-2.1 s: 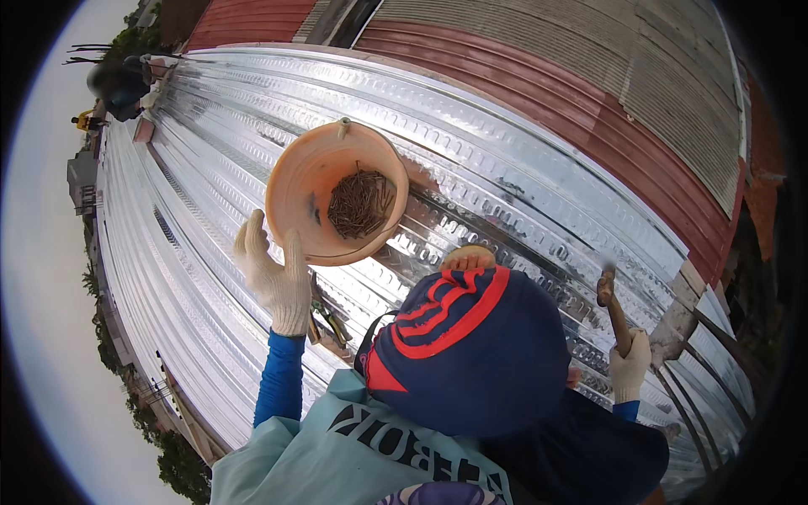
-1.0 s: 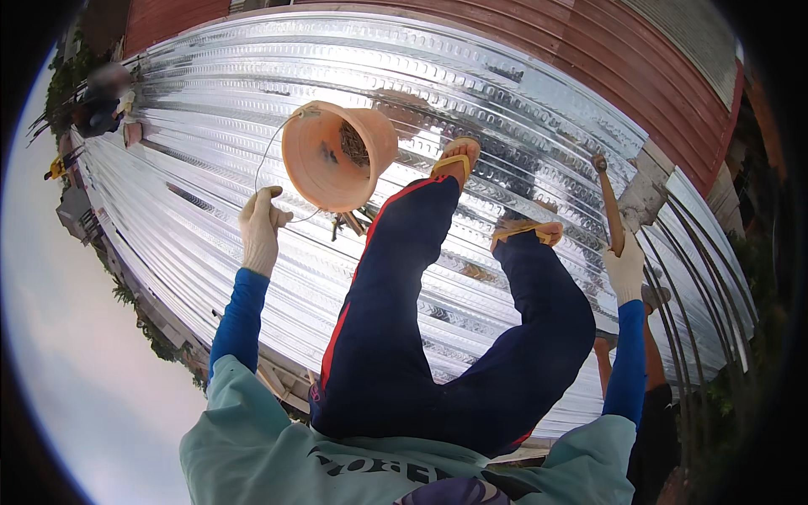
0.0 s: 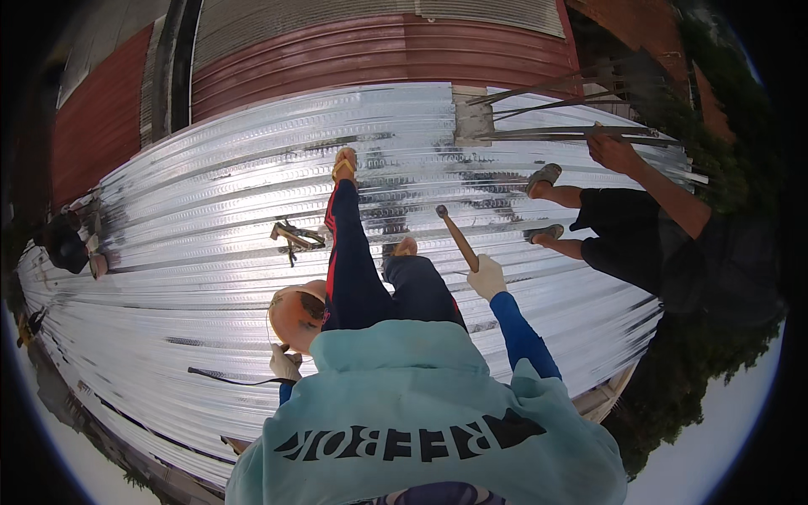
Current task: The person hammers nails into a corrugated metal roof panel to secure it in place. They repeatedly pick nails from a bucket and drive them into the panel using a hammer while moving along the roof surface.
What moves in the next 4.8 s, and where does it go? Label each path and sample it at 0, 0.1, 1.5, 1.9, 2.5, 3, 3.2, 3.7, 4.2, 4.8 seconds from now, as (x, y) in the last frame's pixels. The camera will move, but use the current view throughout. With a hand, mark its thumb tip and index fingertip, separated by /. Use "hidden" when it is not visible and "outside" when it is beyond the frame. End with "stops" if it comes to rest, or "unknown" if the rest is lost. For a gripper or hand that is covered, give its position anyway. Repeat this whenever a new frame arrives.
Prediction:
orange bucket of nails: (298, 316) (305, 320) (326, 408) (328, 412) (294, 395) (245, 352) (229, 347) (217, 349) (254, 397) (226, 389)
wooden-handled hammer: (460, 240) (482, 260) (401, 296) (389, 315) (350, 269) (361, 311) (384, 373) (383, 388) (369, 347) (217, 360)
left hand: (270, 344)/(287, 344) (278, 349)/(294, 348) (320, 427)/(329, 420) (318, 426)/(327, 422) (287, 425)/(299, 419) (222, 351)/(235, 355) (211, 338)/(224, 342) (197, 367)/(211, 369) (236, 406)/(243, 401) (222, 409)/(226, 402)
right hand: (471, 272)/(476, 267) (492, 291)/(496, 287) (420, 319)/(423, 317) (408, 337)/(411, 335) (371, 295)/(378, 293) (364, 342)/(370, 342) (374, 396)/(376, 396) (373, 404)/(379, 407) (370, 368)/(373, 366) (234, 379)/(234, 374)

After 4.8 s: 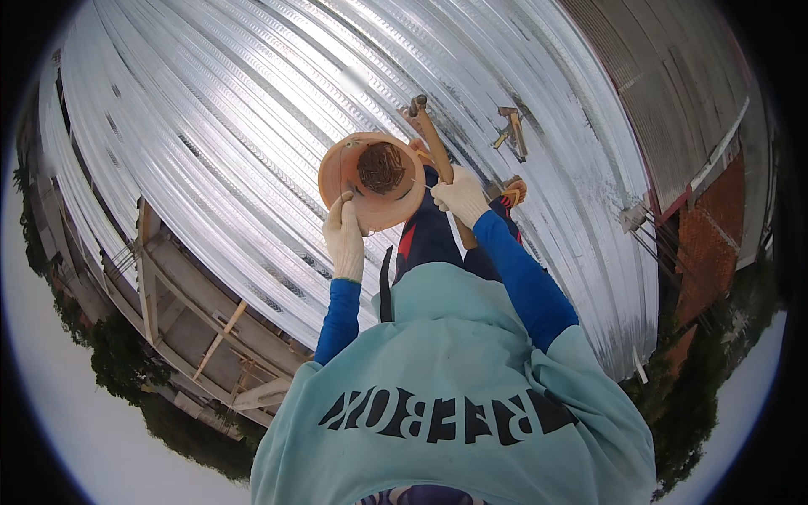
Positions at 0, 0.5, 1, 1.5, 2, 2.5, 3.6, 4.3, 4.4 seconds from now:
orange bucket of nails: (371, 181) (466, 136) (496, 160) (474, 169) (467, 164) (468, 161) (304, 160) (303, 157) (299, 142)
wooden-handled hammer: (436, 148) (460, 129) (542, 139) (517, 125) (514, 123) (507, 128) (545, 162) outside outside
bunch of hand tools (hammer and snips): (513, 131) (513, 131) (513, 131) (513, 131) (505, 125) (507, 141) hidden outside outside
left hand: (348, 202)/(352, 195) (445, 155)/(453, 166) (487, 183)/(497, 197) (490, 202)/(498, 210) (481, 200)/(489, 207) (476, 192)/(484, 201) (303, 161)/(320, 168) (282, 181)/(297, 180) (277, 170)/(292, 169)
right hand: (434, 189)/(441, 185) (466, 171)/(469, 165) (531, 153)/(536, 154) (503, 141)/(515, 145) (503, 142)/(514, 144) (505, 149)/(512, 150) (561, 184)/(573, 176) outside outside

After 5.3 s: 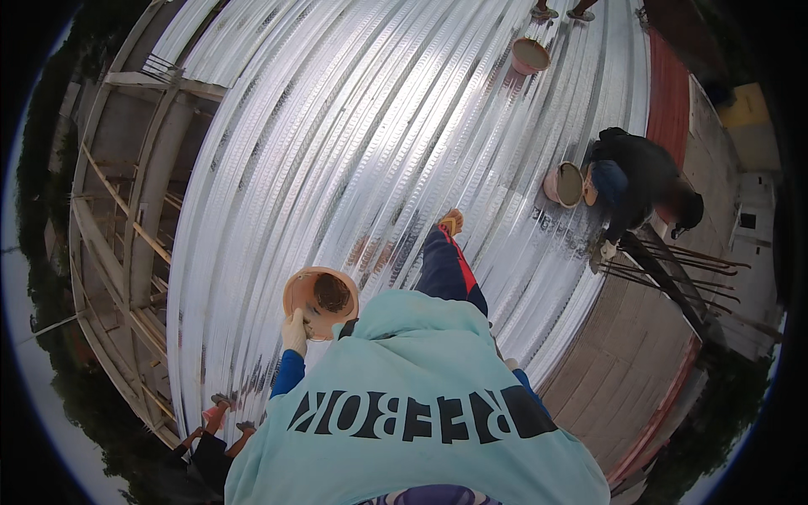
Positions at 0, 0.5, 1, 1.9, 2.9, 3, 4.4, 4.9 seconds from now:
orange bucket of nails: (321, 302) (340, 244) (353, 152) (394, 75) (379, 38) (377, 36) (320, 37) (289, 41)
wooden-handled hammer: (527, 314) (546, 220) (544, 140) (524, 31) outside outside (270, 17) (260, 69)
bunch of hand tools (hammer and snips): (523, 308) (542, 216) hidden hidden hidden hidden (261, 16) (252, 68)
left hand: (298, 307)/(306, 320) (311, 247)/(320, 262) (330, 155)/(338, 168) (389, 79)/(402, 88) (390, 40)/(405, 39) (388, 38)/(403, 36) (328, 23)/(337, 17) (297, 21)/(299, 13)

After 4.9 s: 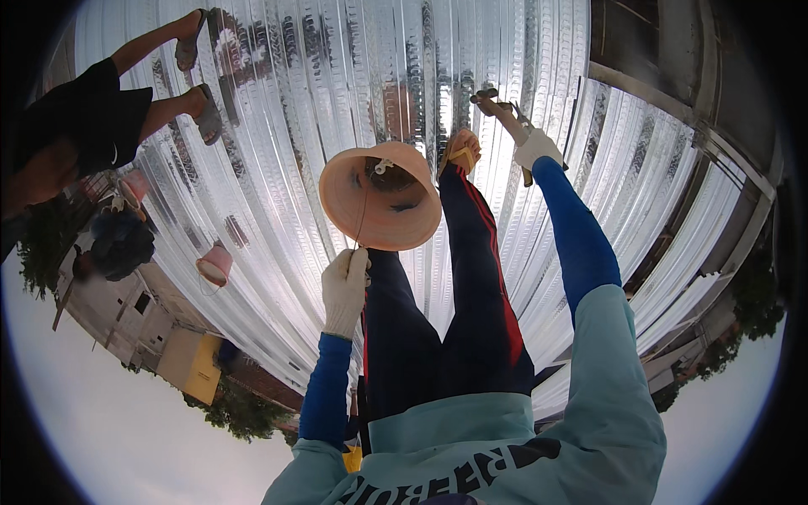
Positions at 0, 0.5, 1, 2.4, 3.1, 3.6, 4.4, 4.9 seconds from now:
orange bucket of nails: (380, 196) (385, 210) (359, 220) (360, 169) (254, 187) (250, 188) (258, 215) (266, 241)
wooden-handled hammer: (508, 122) (386, 117) (556, 180) (513, 136) (479, 144) (443, 149) (445, 175) (373, 175)
bunch of hand tools (hammer and snips): (518, 120) (404, 108) (554, 174) (518, 137) (494, 152) stops
left hand: (361, 249)/(367, 268) (390, 267)/(400, 283) (391, 264)/(402, 281) (329, 215)/(328, 206) (227, 219)/(231, 212) (218, 222)/(221, 216) (247, 256)/(253, 250) (266, 265)/(272, 259)
right hand: (520, 149)/(531, 143) (421, 130)/(429, 117) (561, 213)/(574, 199) (510, 162)/(523, 159) (471, 171)/(479, 168) (442, 174)/(450, 173) (442, 203)/(451, 199) (381, 208)/(388, 200)

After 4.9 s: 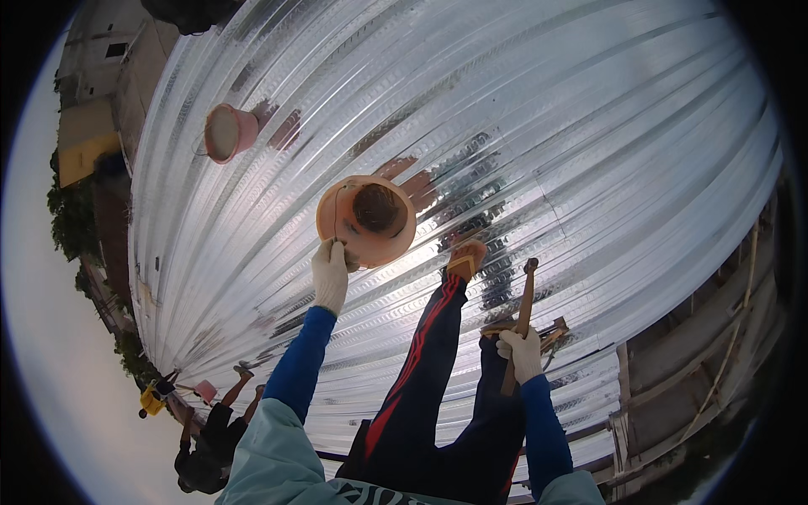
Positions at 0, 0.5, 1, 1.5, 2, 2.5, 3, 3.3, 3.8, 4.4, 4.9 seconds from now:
orange bucket of nails: (366, 221) (380, 213) (381, 218) (374, 231) (369, 162) (333, 16) outside outside outside stops
wooden-handled hammer: (525, 307) (557, 337) (569, 345) (628, 288) (684, 128) outside hidden hidden outside outside outside
left hand: (338, 242)/(345, 240) (344, 243)/(354, 243) (355, 257)/(364, 256) (347, 268)/(355, 269) (332, 198)/(342, 200) (290, 34)/(304, 36) outside outside outside outside (337, 2)/(339, 8)
right hand: (504, 332)/(513, 332) (536, 363)/(543, 362) (549, 377)/(554, 377) (618, 335)/(621, 336) (695, 171)/(703, 169) (711, 86)/(718, 97) unknown

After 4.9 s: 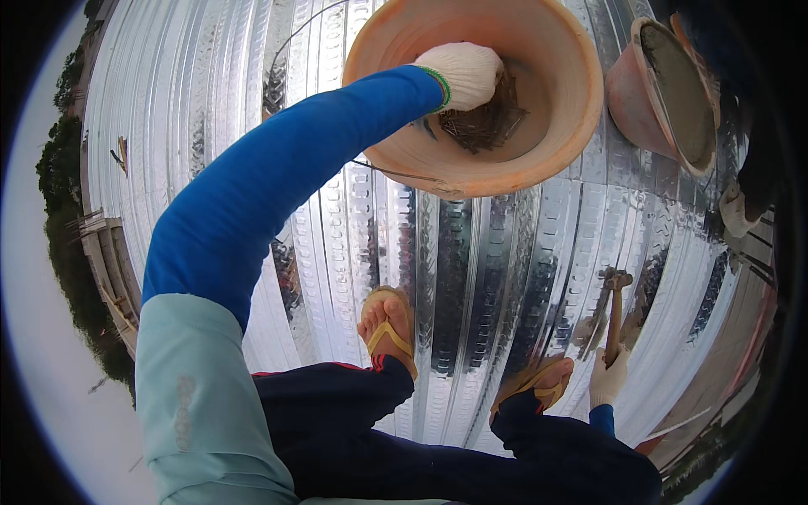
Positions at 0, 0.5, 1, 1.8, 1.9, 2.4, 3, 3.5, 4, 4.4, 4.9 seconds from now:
wooden-handled hammer: (615, 319) (608, 320) (599, 314) (593, 300) (593, 300) (596, 302) (595, 329) stops
metal nail: hidden hidden hidden (559, 150) (595, 174) (629, 276) (607, 260) (608, 201) (601, 207) hidden hidden
left hand: (484, 81)/(481, 80) (484, 92)/(501, 90) (468, 93)/(473, 85) (579, 164)/(557, 143) (605, 201)/(589, 155) (636, 276)/(631, 260) (606, 264)/(607, 252) (596, 199)/(606, 179) (603, 203)/(615, 185) (607, 203)/(607, 195) (616, 197)/(650, 159)
right hand: (602, 350)/(614, 346) (594, 348)/(605, 346) (586, 344)/(598, 341) (585, 339)/(599, 333) (584, 340)/(599, 334) (596, 328)/(613, 319) (609, 270)/(614, 263) (620, 206)/(619, 202) (616, 209)/(614, 204) (614, 202)/(613, 198) (606, 197)/(607, 196)

